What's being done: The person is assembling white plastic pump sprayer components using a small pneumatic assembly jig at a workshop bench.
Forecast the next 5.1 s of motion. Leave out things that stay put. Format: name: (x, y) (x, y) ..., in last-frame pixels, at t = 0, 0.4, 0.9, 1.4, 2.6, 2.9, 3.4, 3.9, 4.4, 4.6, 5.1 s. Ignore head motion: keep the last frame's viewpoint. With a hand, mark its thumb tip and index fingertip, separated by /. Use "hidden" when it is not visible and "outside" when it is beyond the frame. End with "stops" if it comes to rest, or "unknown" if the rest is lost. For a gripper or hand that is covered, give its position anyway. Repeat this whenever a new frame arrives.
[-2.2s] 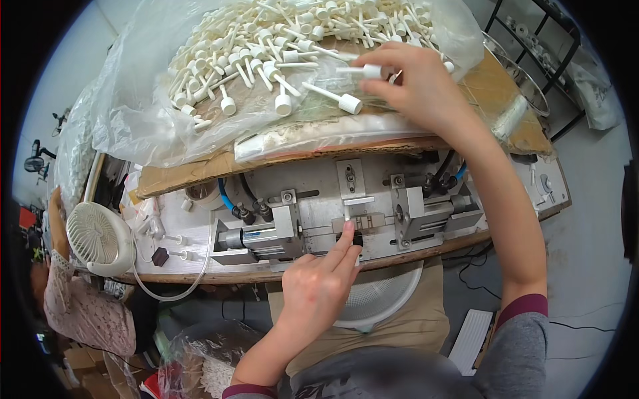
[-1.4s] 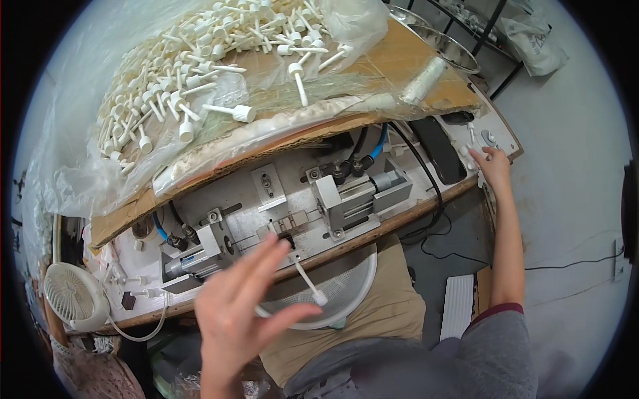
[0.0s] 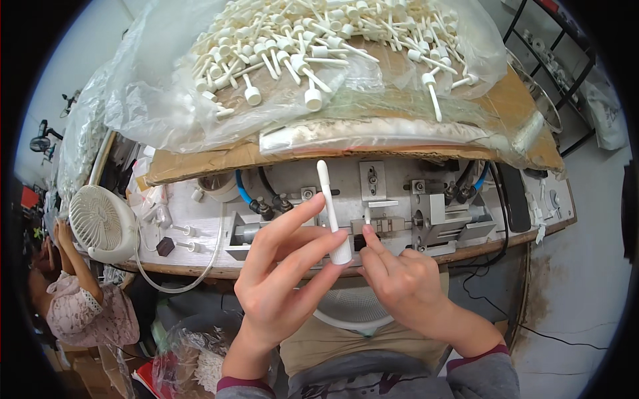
white plastic cap with stem: (367, 221) (362, 269) hidden hidden hidden hidden hidden hidden hidden hidden hidden
white plastic cap with stem: (333, 221) (350, 254) (376, 258) (376, 252) (373, 231) hidden hidden hidden hidden hidden hidden
white plastic cap with stem: hidden hidden hidden hidden (408, 223) (391, 255) (366, 226) hidden hidden hidden hidden
white plastic cap with stem: hidden hidden hidden hidden (427, 240) (422, 251) (458, 262) (371, 252) (367, 221) hidden hidden
white plastic cap with stem: hidden hidden hidden (419, 113) (419, 113) (419, 113) (419, 113) (419, 113) (435, 128) (436, 156) (366, 224)
white plastic cap with stem: hidden hidden hidden hidden (398, 96) (398, 96) (398, 96) (398, 96) (398, 96) (398, 96) (385, 111)
left hand: (334, 257)/(338, 231) (348, 293)/(353, 272) (367, 294)/(377, 273) (373, 285)/(379, 266) (397, 273)/(403, 248) (383, 284)/(391, 262) (368, 273)/(370, 253) (374, 288)/(377, 264) (374, 272)/(374, 252) (382, 251)/(381, 228) (405, 123)/(370, 101)
right hand: (376, 269)/(376, 261) (273, 48)/(291, 29) (231, 81)/(227, 41) (363, 85)/(340, 58) (420, 235)/(403, 225) (410, 255)/(391, 246) (461, 255)/(439, 252) (432, 168)/(445, 145) (430, 150)/(438, 126) (435, 190)/(443, 159) (378, 275)/(375, 259)

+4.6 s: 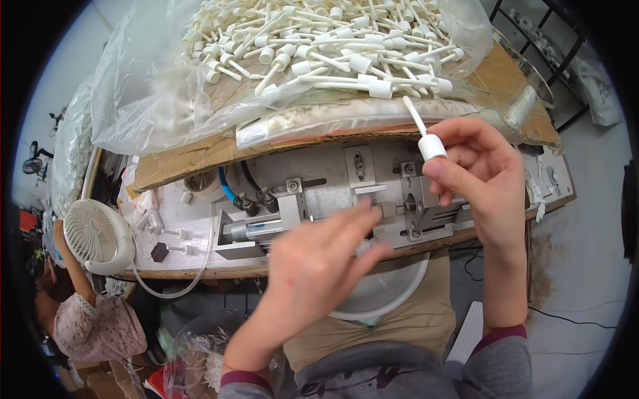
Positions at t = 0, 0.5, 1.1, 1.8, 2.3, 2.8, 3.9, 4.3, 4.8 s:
white plastic cap with stem: (425, 135) (358, 212) (348, 208) hidden hidden hidden hidden hidden hidden
white plastic cap with stem: (366, 88) (368, 92) (357, 240) (359, 209) hidden hidden hidden hidden hidden
white plastic cap with stem: hidden hidden hidden (350, 73) (350, 73) (353, 78) (359, 216) (356, 275) hidden
white plastic cap with stem: hidden hidden hidden (440, 73) (423, 101) (466, 89) (422, 240) (394, 272) (360, 215)
white plastic cap with stem: hidden hidden hidden (438, 54) (421, 77) (467, 63) (427, 217) (428, 205) (424, 236)
white plastic cap with stem: hidden hidden hidden (478, 17) (481, 61) (529, 67) (490, 189) (488, 180) (478, 195)
left hand: (375, 240)/(372, 216) (390, 103)/(351, 83) (344, 271)/(350, 244) (360, 259)/(364, 241) (395, 167)/(377, 103) (350, 101)/(351, 80) (372, 265)/(375, 242) (376, 310)/(390, 288) (360, 263)/(366, 239)
right hand: (426, 171)/(432, 138) (374, 264)/(369, 248) (420, 112)/(420, 95) (449, 48)/(443, 45) (459, 66)/(438, 62) (505, 69)/(480, 54) (445, 213)/(440, 199) (445, 203)/(438, 192) (441, 218)/(434, 208)

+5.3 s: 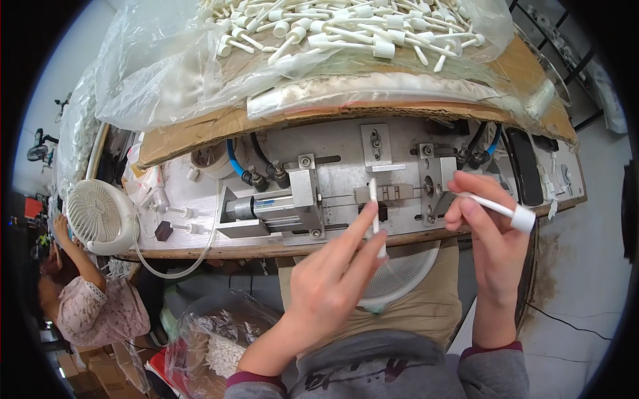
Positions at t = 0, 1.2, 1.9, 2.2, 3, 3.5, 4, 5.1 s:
white plastic cap with stem: (503, 210) (372, 193) hidden hidden hidden hidden hidden hidden
white plastic cap with stem: hidden (334, 52) (369, 172) (372, 203) hidden hidden hidden hidden
white plastic cap with stem: hidden hidden (379, 43) (363, 44) (388, 225) (400, 235) (371, 193) hidden
white plastic cap with stem: hidden hidden hidden (389, 53) (398, 249) (395, 241) (354, 226) (370, 192)
left hand: (377, 258)/(384, 235) (336, 57)/(328, 42) (364, 227)/(368, 185) (373, 252)/(376, 232) (409, 263)/(401, 220) (381, 272)/(389, 245) (348, 263)/(354, 236) (369, 246)/(374, 227)
right hand: (469, 203)/(454, 177) (380, 244)/(383, 232) (383, 58)/(376, 23) (385, 54)/(371, 34) (407, 258)/(392, 212) (406, 274)/(403, 240) (383, 247)/(379, 228) (398, 45)/(411, 37)

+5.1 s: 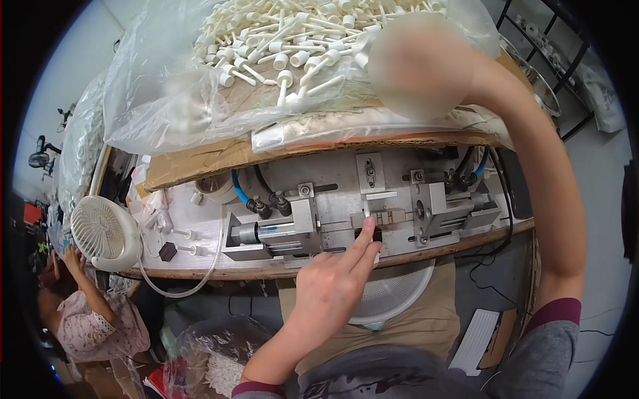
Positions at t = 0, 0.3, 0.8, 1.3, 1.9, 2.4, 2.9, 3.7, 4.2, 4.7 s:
white plastic cap with stem: hidden hidden (367, 242) (369, 216) hidden hidden hidden hidden hidden hidden
white plastic cap with stem: hidden hidden (423, 229) (452, 229) (378, 245) (368, 219) hidden hidden hidden hidden
white plastic cap with stem: hidden hidden (469, 201) (480, 241) (455, 255) (441, 279) (372, 244) (366, 254) hidden hidden
white plastic cap with stem: hidden hidden (489, 210) (489, 262) (460, 282) (463, 305) (457, 285) (378, 243) (366, 214) hidden
left hand: (367, 266)/(371, 248) (374, 264)/(375, 237) (369, 277)/(373, 251) (378, 270)/(379, 246) (376, 283)/(384, 258) (373, 273)/(376, 245) (373, 281)/(378, 257) (325, 99)/(324, 77) (324, 74)/(330, 58) (361, 234)/(395, 206)
right hand: (391, 75)/(403, 66) (438, 73)/(437, 77) (436, 214)/(424, 212) (452, 228)/(444, 209) (429, 244)/(420, 222) (422, 262)/(432, 248) (410, 306)/(445, 221) (390, 275)/(390, 261) (379, 262)/(381, 255) (435, 241)/(426, 198)

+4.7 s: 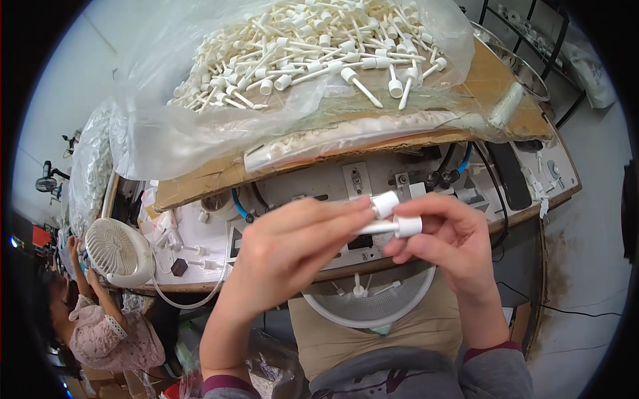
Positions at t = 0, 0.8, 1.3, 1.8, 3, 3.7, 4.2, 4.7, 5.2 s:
white plastic cap with stem: (394, 227) (354, 246) (357, 226) (355, 236) hidden hidden hidden hidden hidden
white plastic cap with stem: (377, 207) (315, 240) (310, 248) (344, 292) (359, 224) hidden hidden hidden hidden
white plastic cap with stem: hidden hidden hidden (326, 306) (315, 290) (368, 241) (362, 221) hidden hidden
white plastic cap with stem: hidden (312, 259) (305, 268) (312, 303) (304, 292) (331, 278) (326, 271) (355, 230) (363, 228)
left hand: (343, 237)/(368, 208) (298, 270)/(297, 244) (296, 277)/(292, 251) (320, 310)/(326, 288) (318, 298)/(301, 251) (341, 307)/(323, 236) (332, 309)/(316, 273) (362, 272)/(357, 252) (370, 273)/(371, 254)
right hand: (411, 238)/(402, 199) (369, 275)/(366, 264) (368, 267)/(366, 255) (367, 307)/(357, 275) (374, 269)/(370, 256) (381, 273)/(376, 255) (374, 268)/(372, 256) (242, 73)/(253, 47) (279, 96)/(273, 76)

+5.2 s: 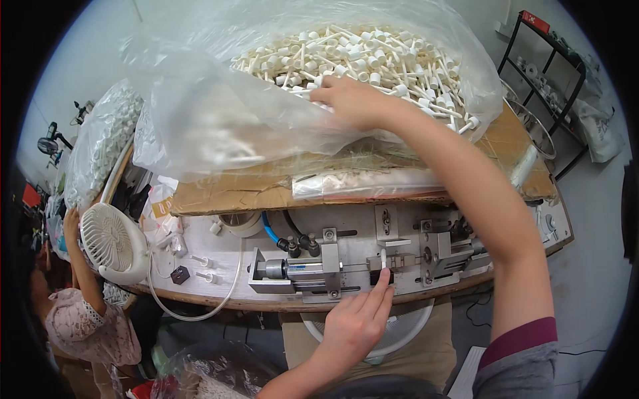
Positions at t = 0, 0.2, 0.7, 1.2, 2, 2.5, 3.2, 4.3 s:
white plastic cap with stem: (384, 265) (384, 262) (383, 260) (397, 311) hidden hidden hidden hidden
white plastic cap with stem: hidden hidden hidden (389, 137) (391, 280) (381, 260) hidden hidden
white plastic cap with stem: hidden hidden hidden hidden (453, 218) (459, 267) (382, 298) (387, 290)
white plastic cap with stem: hidden hidden hidden hidden (469, 274) (488, 303) (449, 322) (399, 272)
left hand: (385, 307)/(390, 290) (383, 304)/(387, 287) (381, 300)/(386, 286) (393, 332)/(395, 312) (394, 313)/(395, 285) (381, 303)/(386, 285) (388, 323)/(392, 294) (365, 114)/(372, 101)
right hand: (322, 122)/(317, 100) (355, 139)/(345, 111) (383, 146)/(381, 117) (399, 144)/(397, 129) (449, 255)/(458, 242) (452, 289)/(478, 278) (431, 327)/(436, 317) (410, 302)/(404, 288)

